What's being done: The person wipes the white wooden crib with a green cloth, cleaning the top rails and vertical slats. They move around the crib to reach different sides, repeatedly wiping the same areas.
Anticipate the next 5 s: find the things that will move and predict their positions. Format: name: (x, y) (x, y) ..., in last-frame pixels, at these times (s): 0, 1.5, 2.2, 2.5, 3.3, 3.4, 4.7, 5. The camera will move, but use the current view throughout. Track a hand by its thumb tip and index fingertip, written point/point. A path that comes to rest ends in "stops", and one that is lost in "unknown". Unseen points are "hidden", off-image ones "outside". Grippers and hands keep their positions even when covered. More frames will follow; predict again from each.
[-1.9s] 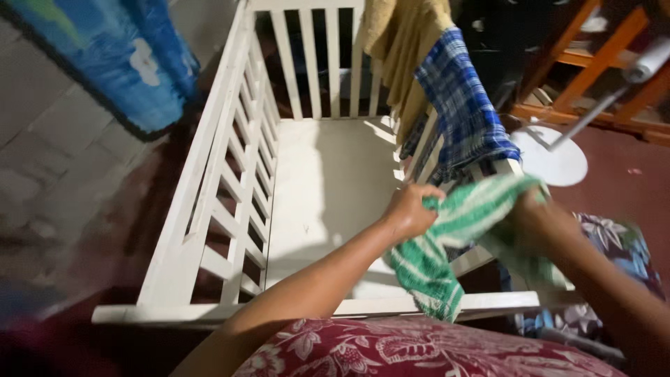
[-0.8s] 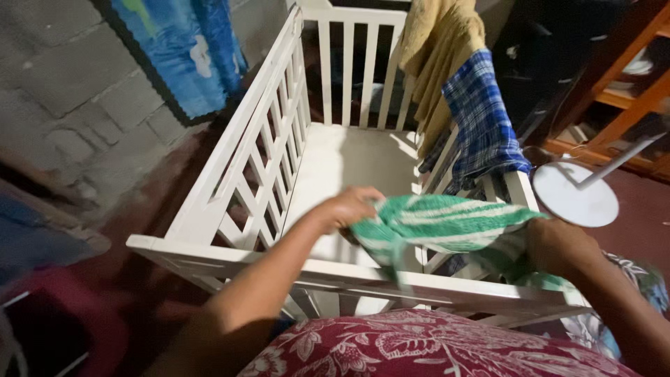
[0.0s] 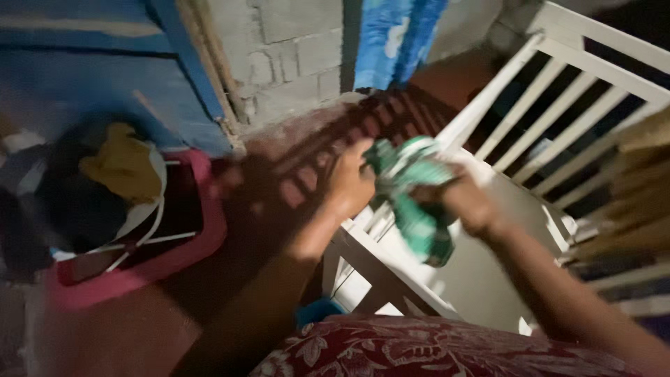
green and white striped cloth: (415, 194) (436, 142) (389, 169) (372, 190) (424, 280) (428, 287) outside (563, 367)
left hand: (375, 172)/(381, 149) (378, 208)/(380, 193) (383, 190)/(368, 160) (382, 192)/(372, 166) (423, 197)/(424, 181) (438, 208)/(440, 193) (669, 273)/outside outside
right hand: (413, 200)/(407, 180) (418, 145)/(428, 127) (367, 200)/(374, 177) (350, 220)/(342, 201) (414, 280)/(405, 278) (416, 282)/(408, 280) outside/(548, 376) outside/(551, 370)

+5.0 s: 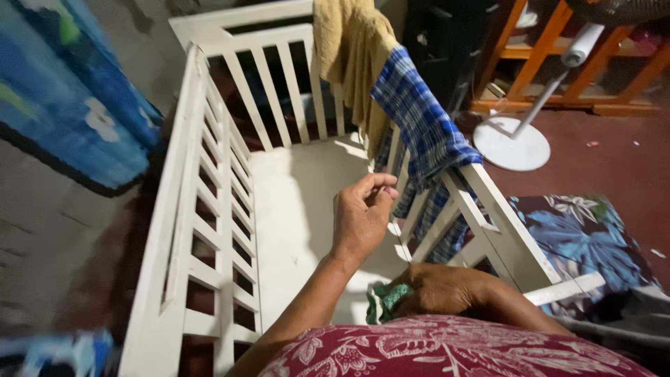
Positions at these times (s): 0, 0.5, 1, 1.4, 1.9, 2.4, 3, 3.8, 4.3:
green and white striped cloth: (389, 302) (385, 300) (418, 303) (418, 302) (449, 274) (471, 249) (494, 213) (497, 218) (508, 235)
left hand: (384, 189)/(394, 179) (390, 200)/(398, 189) (392, 206)/(400, 196) (396, 209)/(404, 200) (395, 211)/(403, 203) (396, 214)/(403, 207) (393, 216)/(402, 208) (390, 221)/(398, 214) (389, 221)/(396, 215)
right hand: (399, 318)/(390, 307) (396, 314)/(385, 310) (415, 316)/(401, 303) (418, 318)/(408, 297) (464, 292)/(440, 270) (479, 255)/(468, 250) (495, 233)/(481, 196) (479, 221)/(479, 191) (483, 231)/(485, 195)

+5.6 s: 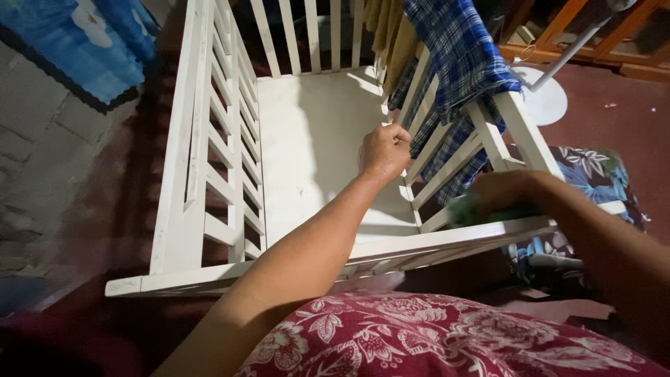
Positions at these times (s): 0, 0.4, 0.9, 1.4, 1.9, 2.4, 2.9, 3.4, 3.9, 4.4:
green and white striped cloth: (473, 212) (454, 215) (455, 214) (495, 200) (402, 224) (390, 229) (363, 228) (321, 233) (213, 158) (233, 165)
left hand: (402, 143)/(409, 141) (399, 143)/(406, 141) (392, 144)/(399, 141) (399, 169)/(406, 167) (389, 154)/(394, 149) (371, 150)/(379, 145) (322, 135)/(332, 129) (173, 103)/(164, 90) (154, 107)/(161, 100) (175, 105)/(176, 102)
right hand: (473, 222)/(467, 214) (461, 226)/(441, 212) (449, 223)/(446, 213) (465, 204)/(470, 203) (385, 228)/(379, 225) (367, 235)/(364, 234) (358, 246)/(342, 223) (320, 244)/(295, 226) (205, 170)/(193, 146) (200, 157)/(191, 133)

